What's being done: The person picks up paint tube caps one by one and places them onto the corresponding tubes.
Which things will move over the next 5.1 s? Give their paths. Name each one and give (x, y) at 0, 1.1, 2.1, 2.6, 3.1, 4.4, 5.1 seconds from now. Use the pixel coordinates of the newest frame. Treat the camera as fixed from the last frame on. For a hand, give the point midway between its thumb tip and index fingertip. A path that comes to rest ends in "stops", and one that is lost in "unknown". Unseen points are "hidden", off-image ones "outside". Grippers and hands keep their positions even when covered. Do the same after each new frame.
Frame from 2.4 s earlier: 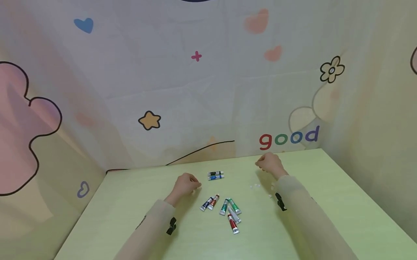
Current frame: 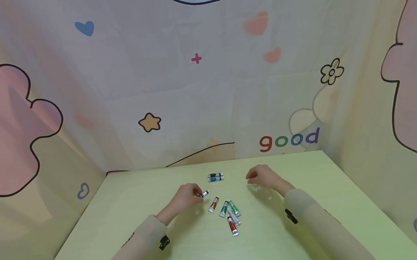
dark blue paint tube: (203, 195) (206, 163) (216, 170) (217, 173) (219, 174) (220, 179) (225, 181)
small white tube cap: (248, 181) (236, 157) (227, 168) (228, 170) (231, 171) (232, 177) (236, 180)
left hand: (205, 193) (207, 164) (216, 171) (217, 172) (220, 173) (219, 178) (224, 180)
right hand: (247, 177) (238, 155) (230, 166) (231, 169) (231, 170) (233, 178) (238, 182)

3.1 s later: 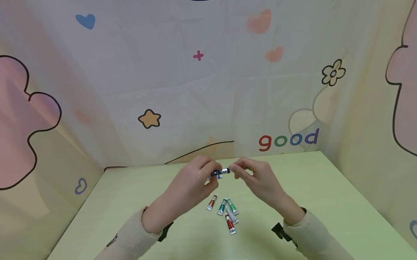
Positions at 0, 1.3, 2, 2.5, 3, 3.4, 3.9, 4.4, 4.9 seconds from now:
dark blue paint tube: (220, 172) (220, 177) (225, 179) (224, 177) (226, 179) (224, 172) (220, 173) stops
small white tube cap: (231, 170) (232, 175) (236, 179) (239, 177) (241, 176) (239, 173) (235, 173) stops
left hand: (220, 171) (219, 177) (224, 179) (226, 176) (226, 179) (223, 171) (219, 171) (220, 175) (219, 174)
right hand: (232, 168) (233, 176) (238, 180) (239, 177) (241, 176) (239, 174) (235, 173) stops

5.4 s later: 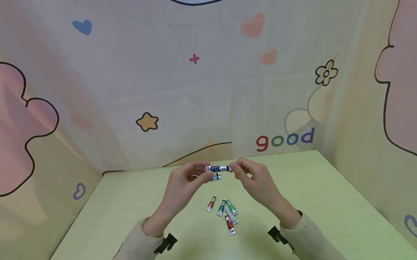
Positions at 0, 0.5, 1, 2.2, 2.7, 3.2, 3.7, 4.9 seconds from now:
dark blue paint tube: (218, 168) (215, 167) (215, 167) (214, 162) (214, 162) (214, 165) (214, 171) (213, 185)
small white tube cap: (231, 168) (228, 167) (228, 165) (225, 160) (225, 161) (223, 163) (222, 170) (221, 185)
left hand: (213, 168) (210, 166) (209, 167) (209, 162) (210, 162) (211, 164) (210, 169) (209, 181)
right hand: (231, 167) (230, 167) (229, 165) (227, 161) (226, 159) (225, 161) (224, 168) (223, 181)

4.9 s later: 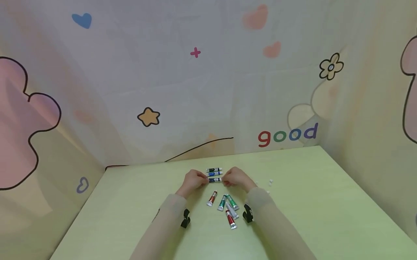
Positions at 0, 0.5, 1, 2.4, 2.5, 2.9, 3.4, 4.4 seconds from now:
left hand: (211, 176) (210, 176) (210, 175) (210, 173) (210, 172) (209, 171) (208, 172) (209, 185)
right hand: (224, 176) (224, 175) (225, 175) (226, 172) (226, 171) (226, 171) (227, 171) (261, 163)

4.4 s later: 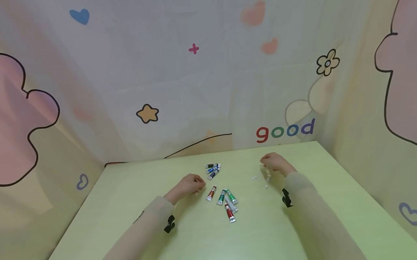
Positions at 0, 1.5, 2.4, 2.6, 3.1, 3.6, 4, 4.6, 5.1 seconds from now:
left hand: (208, 181) (213, 175) (212, 173) (212, 175) (215, 184) (218, 192) (216, 197) (212, 199) (207, 193)
right hand: (259, 159) (276, 162) (277, 163) (277, 163) (271, 166) (265, 171) (265, 173) (264, 173) (264, 169)

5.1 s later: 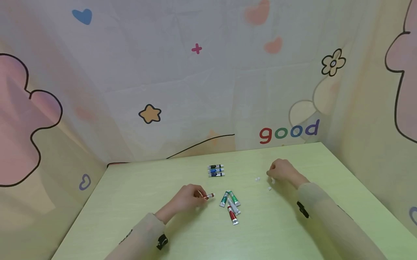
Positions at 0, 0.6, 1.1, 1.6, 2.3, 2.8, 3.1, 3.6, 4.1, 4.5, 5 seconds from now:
reddish-brown paint tube: (207, 197) (200, 174) (198, 164) (199, 164) (212, 178) (210, 182) (212, 183) (212, 185) (215, 186) (218, 187) (220, 188)
small white tube cap: (268, 175) (268, 156) (256, 153) (239, 156) (236, 173) (228, 181) (227, 181) (228, 182) (230, 181) (233, 183) (236, 185)
left hand: (209, 194) (203, 174) (200, 164) (202, 164) (212, 175) (212, 179) (212, 181) (214, 183) (218, 184) (222, 185) (224, 187)
right hand: (267, 170) (267, 153) (255, 149) (243, 155) (237, 170) (230, 178) (229, 180) (230, 180) (231, 179) (234, 180) (237, 181)

